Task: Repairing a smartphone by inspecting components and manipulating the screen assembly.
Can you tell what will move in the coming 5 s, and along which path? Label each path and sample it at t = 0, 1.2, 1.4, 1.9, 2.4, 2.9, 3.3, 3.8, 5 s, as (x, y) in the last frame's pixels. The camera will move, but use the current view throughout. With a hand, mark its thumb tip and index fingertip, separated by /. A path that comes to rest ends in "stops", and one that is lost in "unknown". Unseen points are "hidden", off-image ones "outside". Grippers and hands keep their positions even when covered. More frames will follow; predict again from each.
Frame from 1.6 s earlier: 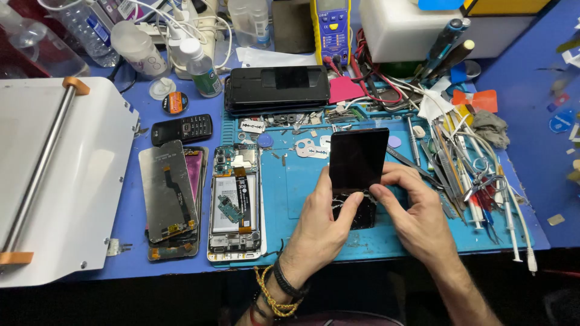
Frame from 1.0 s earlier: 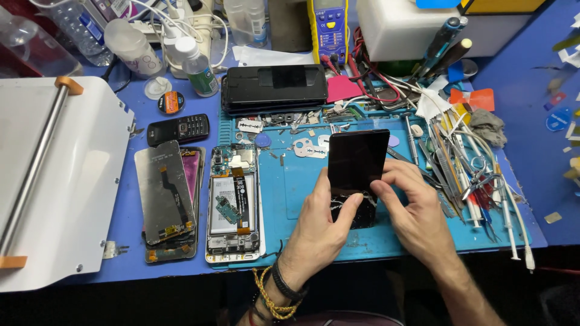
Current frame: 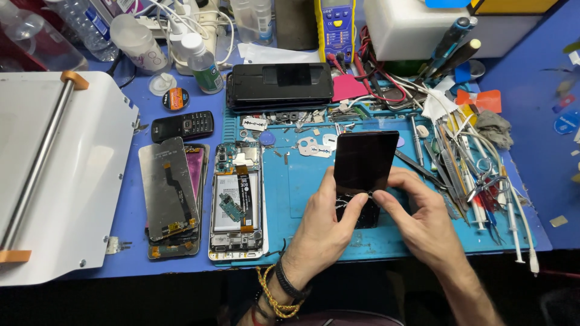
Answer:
right hand: (378, 200)/(376, 189) (380, 209)/(381, 204) (381, 214)/(378, 200) (382, 208)/(385, 201) (381, 188)/(383, 192) (371, 206)/(374, 190) (366, 216)/(368, 191) (370, 201)/(371, 200) (369, 208)/(369, 206)

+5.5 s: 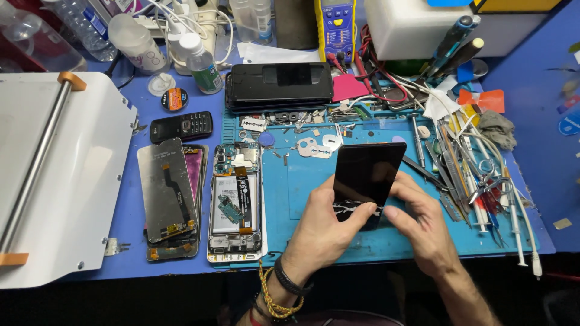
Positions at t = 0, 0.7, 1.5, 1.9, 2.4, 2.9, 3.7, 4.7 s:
left hand: (369, 207)/(367, 193) (368, 196)/(367, 178) (378, 219)/(369, 178) (363, 202)/(357, 173) (359, 215)/(367, 174) (366, 196)/(363, 173) (361, 206)/(363, 178) (361, 208)/(365, 178)
right hand: (387, 216)/(368, 200) (368, 212)/(361, 198) (369, 209)/(361, 198) (370, 211)/(359, 191) (371, 202)/(363, 193) (367, 210)/(357, 196) (372, 205)/(358, 194) (374, 211)/(365, 204)

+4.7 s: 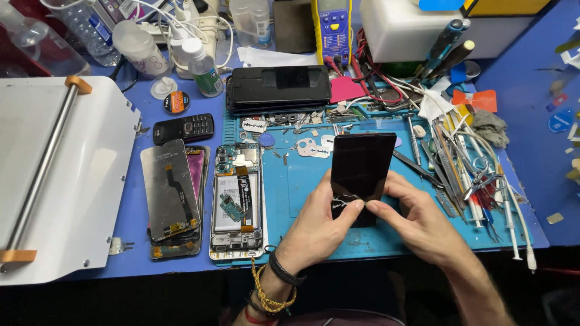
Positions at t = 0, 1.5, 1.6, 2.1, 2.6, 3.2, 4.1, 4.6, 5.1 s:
left hand: (357, 205)/(361, 176) (363, 198)/(355, 174) (357, 192)/(353, 175) (351, 205)/(353, 175) (357, 193)/(352, 179) (350, 203)/(347, 188) (350, 203)/(348, 184) (351, 213)/(346, 190) (345, 197)/(340, 190)
right hand: (370, 208)/(362, 202) (361, 205)/(354, 186) (358, 208)/(352, 185) (359, 193)/(353, 188) (359, 206)/(352, 190) (365, 191)/(355, 185) (356, 213)/(352, 186) (357, 203)/(353, 188) (355, 213)/(353, 181)

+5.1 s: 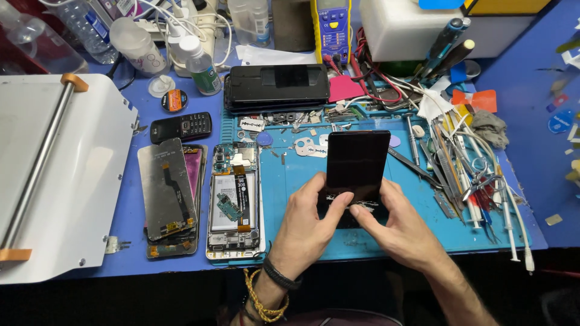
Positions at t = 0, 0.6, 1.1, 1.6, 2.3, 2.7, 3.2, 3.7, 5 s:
black smartphone with cracked screen: (355, 172) (359, 174) (357, 175) (364, 174) (361, 175) (362, 173) (362, 176) (363, 175) (367, 172)
left hand: (347, 198)/(341, 191) (350, 218)/(342, 193) (344, 197)/(340, 195) (347, 211)/(344, 199) (342, 198)/(342, 200) (342, 209)/(343, 197) (338, 195)/(337, 198) (342, 209)/(346, 199) (347, 213)/(355, 195)
right hand: (356, 214)/(355, 181) (353, 205)/(351, 193) (355, 215)/(355, 187) (351, 200)/(353, 190) (354, 216)/(354, 192) (350, 198)/(354, 182) (351, 215)/(352, 184) (350, 198)/(351, 188) (342, 199)/(353, 193)

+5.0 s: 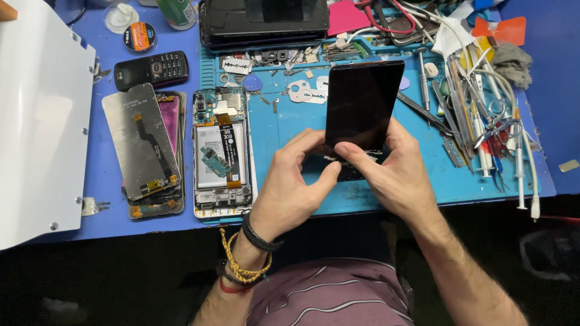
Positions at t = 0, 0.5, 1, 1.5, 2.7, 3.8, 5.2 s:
left hand: (337, 164)/(346, 144) (332, 144)/(343, 144) (339, 166)/(347, 147) (329, 142)/(341, 148) (324, 148)/(329, 144) (319, 159)/(328, 135) (322, 154)/(324, 148)
right hand: (331, 149)/(344, 141) (341, 164)/(347, 139) (335, 152)/(349, 143) (340, 162)/(349, 136) (339, 164)/(353, 116) (333, 159)/(342, 116) (334, 161)/(341, 123)

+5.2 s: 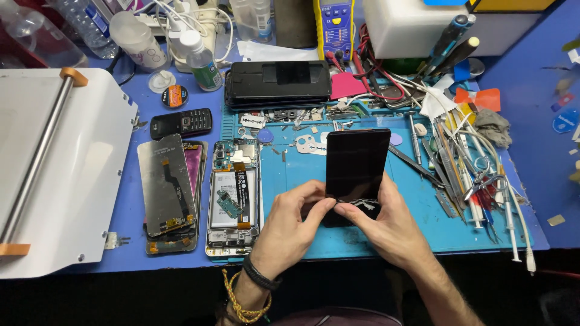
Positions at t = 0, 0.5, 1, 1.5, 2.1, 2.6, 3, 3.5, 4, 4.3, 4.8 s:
left hand: (330, 203)/(332, 198) (326, 193)/(330, 198) (329, 194)/(333, 186) (334, 207)/(337, 199) (349, 222)/(346, 198) (330, 203)/(330, 196) (336, 218)/(337, 196) (329, 198)/(331, 197) (335, 217)/(335, 194) (343, 213)/(338, 195) (332, 206)/(336, 193)
right hand: (341, 210)/(347, 176) (339, 211)/(347, 175) (340, 211)/(347, 177) (340, 213)/(347, 177) (340, 204)/(350, 167) (344, 217)/(353, 166) (337, 201)/(353, 167) (348, 218)/(357, 167) (340, 202)/(355, 165) (348, 212)/(356, 164) (346, 201)/(353, 169)

